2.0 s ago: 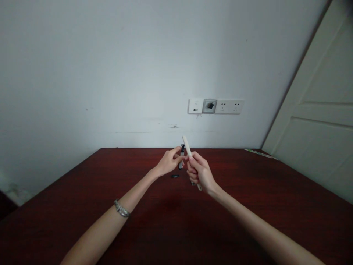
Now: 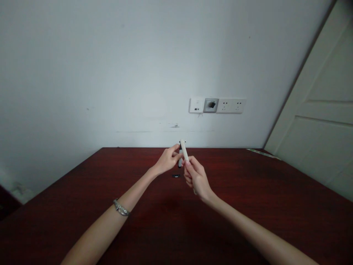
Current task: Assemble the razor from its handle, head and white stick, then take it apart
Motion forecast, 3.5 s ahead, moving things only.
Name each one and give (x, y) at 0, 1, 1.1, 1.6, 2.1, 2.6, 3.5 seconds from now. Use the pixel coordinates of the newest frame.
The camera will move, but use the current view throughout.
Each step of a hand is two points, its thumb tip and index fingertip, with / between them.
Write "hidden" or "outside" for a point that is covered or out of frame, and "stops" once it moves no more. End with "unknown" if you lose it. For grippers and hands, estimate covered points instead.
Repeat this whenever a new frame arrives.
long white stick brush: (188, 165) (193, 160) (195, 161) (203, 157) (210, 147) (205, 151) (209, 148)
right hand: (185, 161)/(185, 167) (190, 160)/(187, 161) (191, 160)/(188, 159) (199, 156)/(197, 153) (205, 145)/(213, 156) (195, 147)/(204, 157) (201, 142)/(207, 153)

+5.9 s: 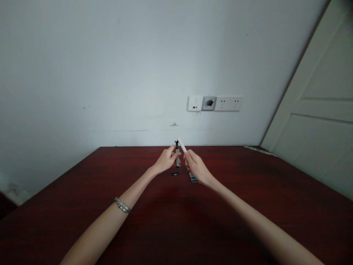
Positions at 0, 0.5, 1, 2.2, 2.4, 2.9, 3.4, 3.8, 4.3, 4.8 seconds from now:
long white stick brush: hidden hidden (180, 162) (194, 159) (191, 162) (188, 162) (190, 159) (204, 152) (200, 155) (198, 153)

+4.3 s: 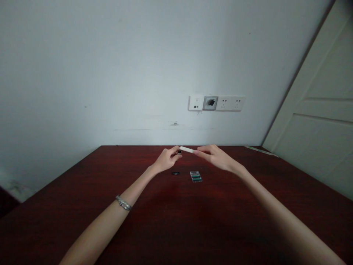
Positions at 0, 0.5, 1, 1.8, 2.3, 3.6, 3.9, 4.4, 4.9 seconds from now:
long white stick brush: (200, 154) (199, 152) (209, 148) (194, 157) (192, 157) (191, 159) (204, 159) (202, 183) (199, 187)
right hand: (195, 152)/(204, 160) (193, 150)/(200, 159) (204, 146)/(210, 155) (190, 153)/(193, 164) (188, 154)/(189, 163) (189, 155)/(188, 165) (200, 152)/(195, 155) (199, 182)/(195, 183) (195, 185)/(192, 187)

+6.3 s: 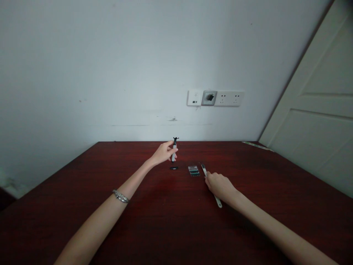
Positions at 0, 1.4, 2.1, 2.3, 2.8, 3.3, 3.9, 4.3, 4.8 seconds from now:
grey and black razor handle: (174, 149) (178, 152) (182, 153) stops
left hand: (178, 149)/(176, 150) (181, 151)/(180, 151) (186, 153)/(184, 154) stops
right hand: (207, 177)/(209, 179) (191, 164)/(188, 167) (185, 165)/(182, 165) (184, 165)/(183, 170) (196, 163)/(194, 164) (194, 170)/(192, 172) stops

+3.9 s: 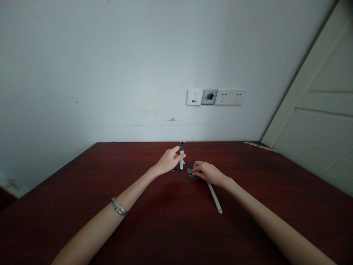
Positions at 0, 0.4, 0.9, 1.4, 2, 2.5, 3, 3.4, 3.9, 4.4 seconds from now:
grey and black razor handle: (182, 156) (181, 156) (181, 156) (179, 157) (178, 156) (177, 153) (178, 154) (178, 154) (175, 151) (176, 150)
dark razor blade head: hidden hidden hidden hidden (192, 161) (189, 152) (186, 155) (185, 155) (184, 152) (184, 152)
left hand: (186, 155)/(183, 156) (185, 155)/(183, 157) (185, 156)/(182, 157) (184, 158)/(181, 158) (183, 157)/(181, 155) (184, 152)/(180, 151) (184, 154)/(181, 152) (184, 154)/(181, 152) (181, 150)/(178, 148) (181, 150)/(178, 148)
right hand: (194, 173)/(192, 174) (194, 172)/(192, 174) (194, 172)/(193, 174) (194, 172)/(194, 175) (194, 160)/(192, 162) (191, 153)/(190, 155) (189, 154)/(187, 157) (187, 154)/(185, 156) (187, 155)/(185, 152) (188, 153)/(186, 151)

